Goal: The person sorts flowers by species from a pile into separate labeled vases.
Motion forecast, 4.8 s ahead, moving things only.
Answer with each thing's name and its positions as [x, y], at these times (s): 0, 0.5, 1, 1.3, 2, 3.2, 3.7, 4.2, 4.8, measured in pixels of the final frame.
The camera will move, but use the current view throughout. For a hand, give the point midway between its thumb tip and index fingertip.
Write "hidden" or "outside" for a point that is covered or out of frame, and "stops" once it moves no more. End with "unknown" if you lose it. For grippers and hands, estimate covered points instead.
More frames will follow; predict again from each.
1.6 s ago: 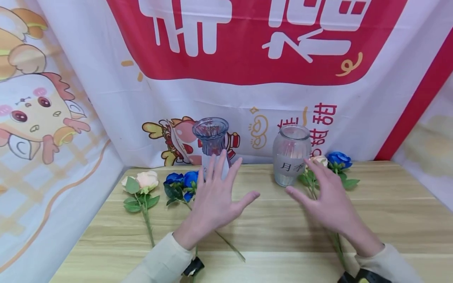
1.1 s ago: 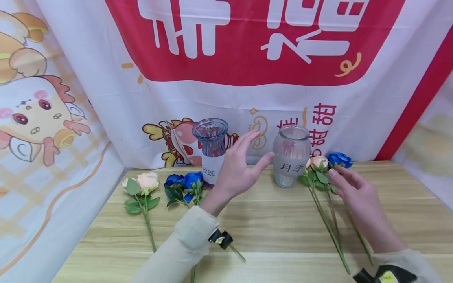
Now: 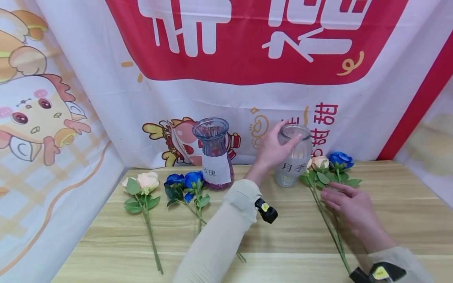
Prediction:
large peach rose: [318, 197] [318, 197] [317, 198] [316, 197] [326, 180] [366, 150] [376, 144] [386, 137] [384, 121]
right hand: [321, 185] [318, 190] [313, 195] [310, 194] [319, 179] [345, 150] unknown

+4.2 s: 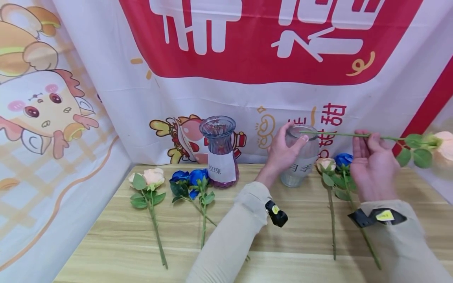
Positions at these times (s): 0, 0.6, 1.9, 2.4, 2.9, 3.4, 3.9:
large peach rose: [396, 139] [395, 123] [323, 116] stops
right hand: [370, 130] [360, 120] [307, 128] [325, 136] [343, 155] [334, 176] [329, 194]

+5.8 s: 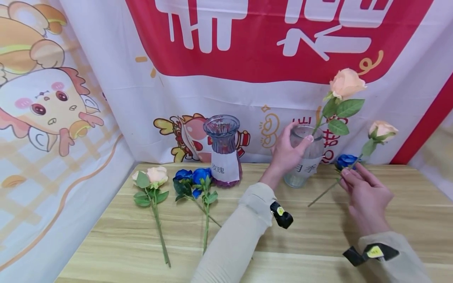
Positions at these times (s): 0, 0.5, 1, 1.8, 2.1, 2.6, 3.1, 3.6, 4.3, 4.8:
peach rose with dark stem: [357, 160] [373, 146] [389, 138] [394, 133] [396, 131] [372, 106] [341, 105] [329, 128] stops
right hand: [345, 164] [352, 153] [364, 146] unknown

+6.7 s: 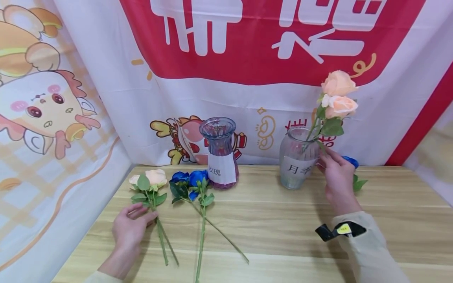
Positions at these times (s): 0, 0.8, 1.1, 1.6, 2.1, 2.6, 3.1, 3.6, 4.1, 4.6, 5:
small peach rosebud: [151, 210] [155, 202] [154, 186] [167, 166] [171, 153] [192, 137] [202, 130] [210, 123] [229, 120] [245, 116] [255, 112]
left hand: [147, 206] [152, 199] [156, 188] [168, 168] [176, 154] [196, 138] [208, 131] [217, 123] [235, 120] [251, 115] [260, 112]

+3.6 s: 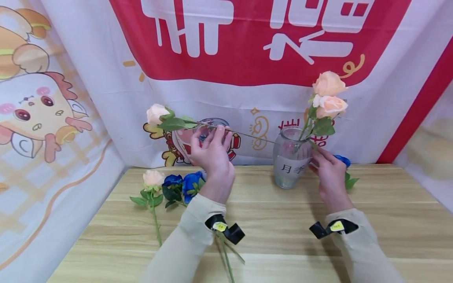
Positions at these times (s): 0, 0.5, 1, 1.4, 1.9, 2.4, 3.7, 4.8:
small peach rosebud: [203, 124] [222, 121] [238, 116] [248, 113] [260, 109] [268, 111] [285, 123] [285, 123]
left hand: [211, 124] [228, 120] [244, 116] [253, 113] [262, 112] [272, 115] [224, 154] [146, 205]

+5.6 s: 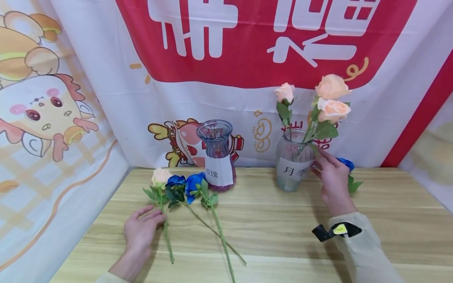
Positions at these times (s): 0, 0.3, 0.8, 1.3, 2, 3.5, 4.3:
peach rose with light green stem: [163, 210] [169, 206] [175, 189] [182, 168] [191, 148] [234, 127] [253, 118]
left hand: [158, 209] [166, 204] [174, 189] [183, 168] [195, 150] [242, 126] [259, 121]

